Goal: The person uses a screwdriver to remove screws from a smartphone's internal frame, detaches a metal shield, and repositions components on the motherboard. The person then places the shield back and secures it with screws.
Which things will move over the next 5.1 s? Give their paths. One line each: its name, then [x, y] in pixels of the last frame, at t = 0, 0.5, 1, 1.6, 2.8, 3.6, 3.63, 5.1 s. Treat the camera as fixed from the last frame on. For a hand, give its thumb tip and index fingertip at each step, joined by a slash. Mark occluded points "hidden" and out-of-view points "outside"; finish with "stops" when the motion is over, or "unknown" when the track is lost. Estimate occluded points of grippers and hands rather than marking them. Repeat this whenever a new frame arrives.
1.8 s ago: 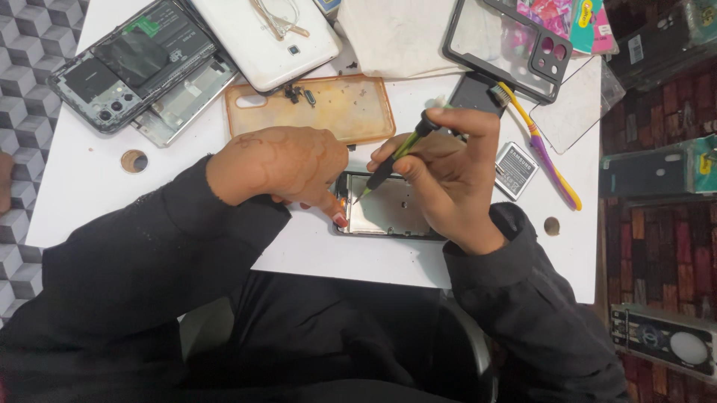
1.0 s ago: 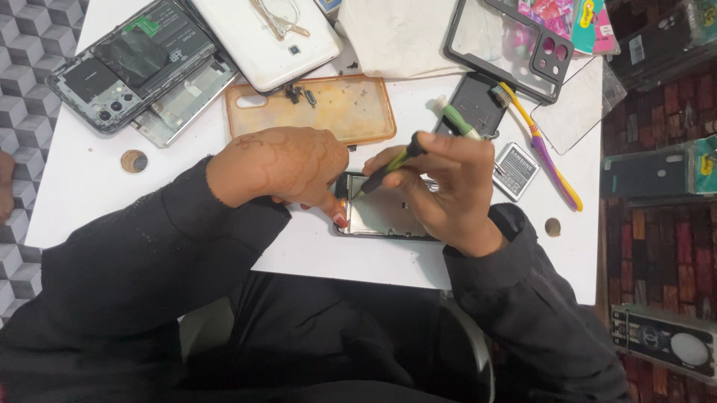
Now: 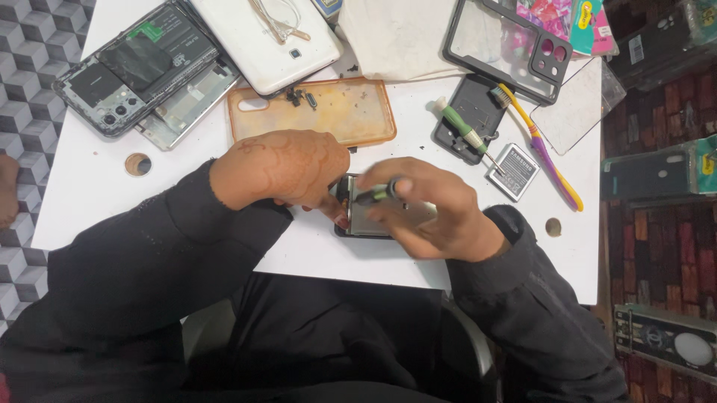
black and green screwdriver: [379, 194] [380, 189] [379, 196] [372, 187] [374, 183] [375, 195] [374, 196] [397, 166]
opened smartphone frame with silver plate: [390, 207] [389, 207] [388, 205] [388, 204] [390, 205] [389, 214] [389, 214] [386, 221]
left hand: [344, 228]/[300, 204] [344, 229]/[301, 200] [341, 225]/[305, 196] [341, 225]/[319, 193] [337, 221]/[321, 189] [342, 231]/[317, 192] [341, 231]/[317, 192] [342, 89]/[344, 83]
right hand: [373, 212]/[402, 181] [382, 194]/[399, 169] [359, 210]/[401, 181] [378, 195]/[398, 177] [369, 191]/[397, 161] [358, 219]/[398, 173] [356, 223]/[395, 178] [379, 146]/[428, 112]

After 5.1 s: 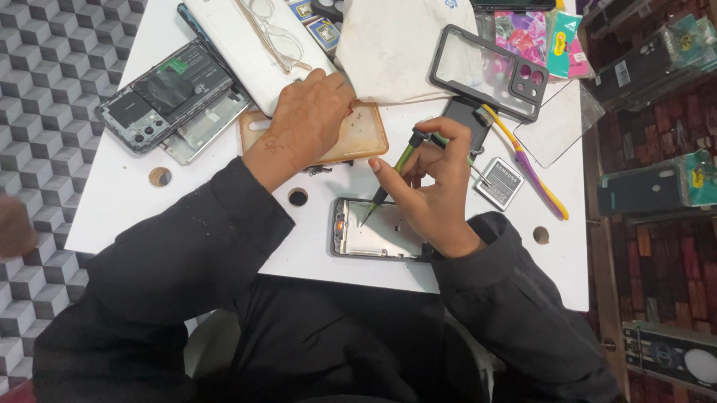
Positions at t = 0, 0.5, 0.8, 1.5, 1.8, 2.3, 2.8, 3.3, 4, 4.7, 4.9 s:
black and green screwdriver: [392, 178] [389, 176] [386, 178] [393, 162] [394, 158] [450, 138] [405, 162] [422, 161] [414, 158] [386, 184] [369, 199]
left hand: [342, 110]/[344, 105] [329, 118]/[338, 102] [329, 117]/[336, 105] [335, 117]/[353, 105] [363, 104]/[378, 82] [369, 127]/[399, 99] [380, 157]/[386, 100] [390, 150]/[380, 117] [379, 170]/[368, 145] [340, 230]/[354, 180] [329, 230]/[330, 188]
right hand: [376, 160]/[420, 127] [373, 163]/[414, 128] [369, 166]/[408, 131] [377, 163]/[424, 124] [378, 166]/[426, 134] [435, 146]/[456, 118] [401, 159]/[385, 140] [399, 150]/[400, 141] [405, 151]/[412, 139] [402, 189]/[372, 172] [383, 201]/[357, 194]

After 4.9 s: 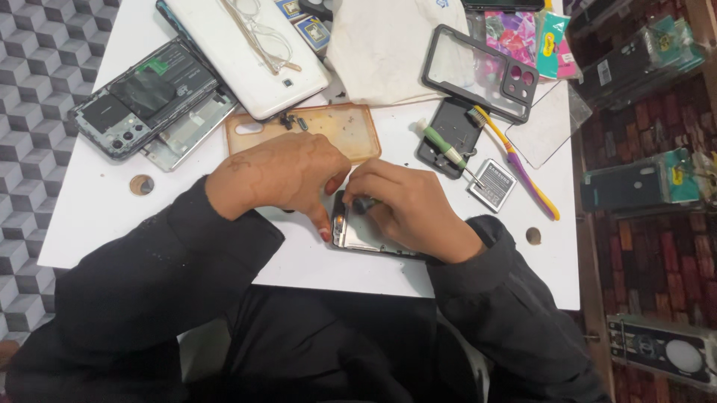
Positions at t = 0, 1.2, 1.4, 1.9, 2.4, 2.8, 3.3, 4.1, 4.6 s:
black and green screwdriver: [365, 204] [363, 202] [361, 203] [362, 199] [409, 174] [396, 170] [389, 182] [391, 184] [367, 193]
left hand: [324, 235]/[323, 192] [328, 236]/[317, 202] [329, 235]/[313, 200] [328, 238]/[311, 203] [336, 229]/[310, 207] [334, 231]/[305, 209] [334, 231]/[304, 209] [334, 232]/[308, 206] [332, 230]/[310, 205]
right hand: [380, 205]/[353, 199] [367, 204]/[350, 189] [362, 214]/[345, 194] [357, 210]/[344, 191] [399, 175]/[385, 160] [392, 168]/[431, 135] [394, 177]/[424, 156] [383, 189]/[416, 167] [375, 201]/[374, 181]

